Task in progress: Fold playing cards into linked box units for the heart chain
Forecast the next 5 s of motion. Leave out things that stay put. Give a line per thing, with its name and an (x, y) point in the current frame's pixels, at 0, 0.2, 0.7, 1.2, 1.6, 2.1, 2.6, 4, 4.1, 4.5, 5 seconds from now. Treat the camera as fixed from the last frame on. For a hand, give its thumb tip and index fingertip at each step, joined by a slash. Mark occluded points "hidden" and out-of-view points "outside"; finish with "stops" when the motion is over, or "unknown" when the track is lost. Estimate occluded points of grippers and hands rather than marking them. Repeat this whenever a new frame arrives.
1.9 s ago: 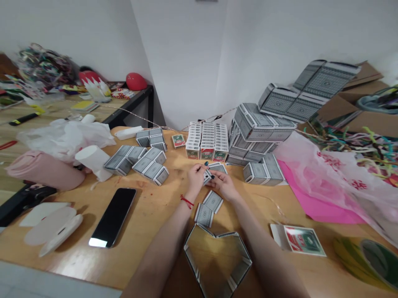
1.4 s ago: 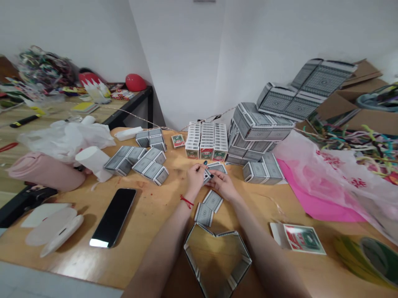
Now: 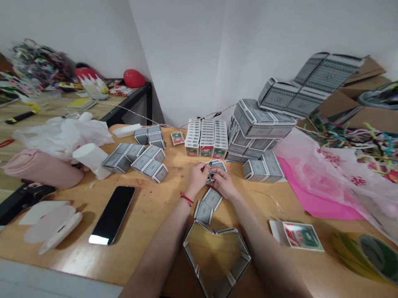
folded playing cards: (210, 175) (209, 174) (209, 172) (216, 169) (219, 170) (218, 172) (213, 171) stops
left hand: (209, 167)/(210, 172) (207, 166)/(209, 170) (207, 163)/(210, 167) (213, 169)/(214, 168) (215, 171)/(218, 168) (213, 172)/(216, 170) (208, 170)/(213, 168) (208, 168)/(210, 167) (206, 169)/(210, 166) (203, 173)/(210, 166) (210, 170)/(209, 169)
right hand: (211, 176)/(212, 174) (210, 175)/(210, 172) (213, 172)/(212, 171) (220, 171)/(218, 169) (224, 170)/(221, 168) (223, 169)/(222, 169) (219, 169)/(219, 169) stops

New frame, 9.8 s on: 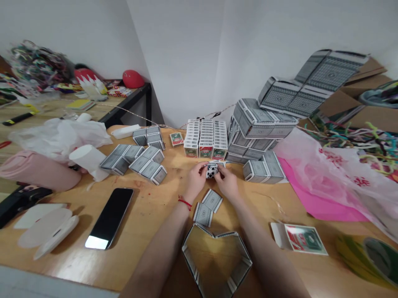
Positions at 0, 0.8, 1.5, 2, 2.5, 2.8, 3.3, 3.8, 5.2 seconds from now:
folded playing cards: (212, 171) (216, 170) (212, 172) (214, 173) (215, 171) (214, 171) (213, 166) (221, 171) (218, 169)
left hand: (206, 169)/(209, 165) (211, 170)/(212, 161) (208, 172)/(209, 168) (208, 171)/(211, 171) (208, 167)/(210, 165) (206, 165)/(207, 164) (202, 166)/(199, 161) (220, 182)/(223, 171) (217, 178)/(216, 161)
right hand: (217, 174)/(215, 165) (220, 169)/(216, 167) (216, 173)/(213, 168) (217, 172)/(211, 166) (219, 172)/(215, 170) (222, 166)/(214, 168) (226, 163)/(218, 164) (228, 164)/(223, 166) (223, 167)/(221, 160)

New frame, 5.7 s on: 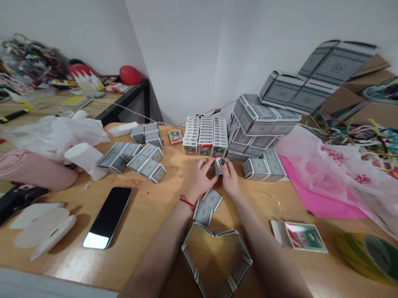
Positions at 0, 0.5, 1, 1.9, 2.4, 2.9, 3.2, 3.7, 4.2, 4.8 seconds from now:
left hand: (217, 176)/(216, 159) (217, 176)/(216, 159) (216, 176)/(217, 160) (215, 175)/(216, 159) (216, 176)/(218, 160) (218, 177)/(220, 159) (206, 164)/(207, 156) (210, 167)/(215, 166) (212, 170)/(211, 158) (216, 178)/(217, 161)
right hand: (223, 165)/(221, 159) (223, 166)/(220, 158) (220, 167)/(219, 157) (216, 167)/(217, 161) (218, 167)/(220, 160) (220, 167)/(224, 160) (218, 169)/(226, 158) (213, 173)/(221, 156) (219, 166)/(221, 158) (220, 170)/(223, 158)

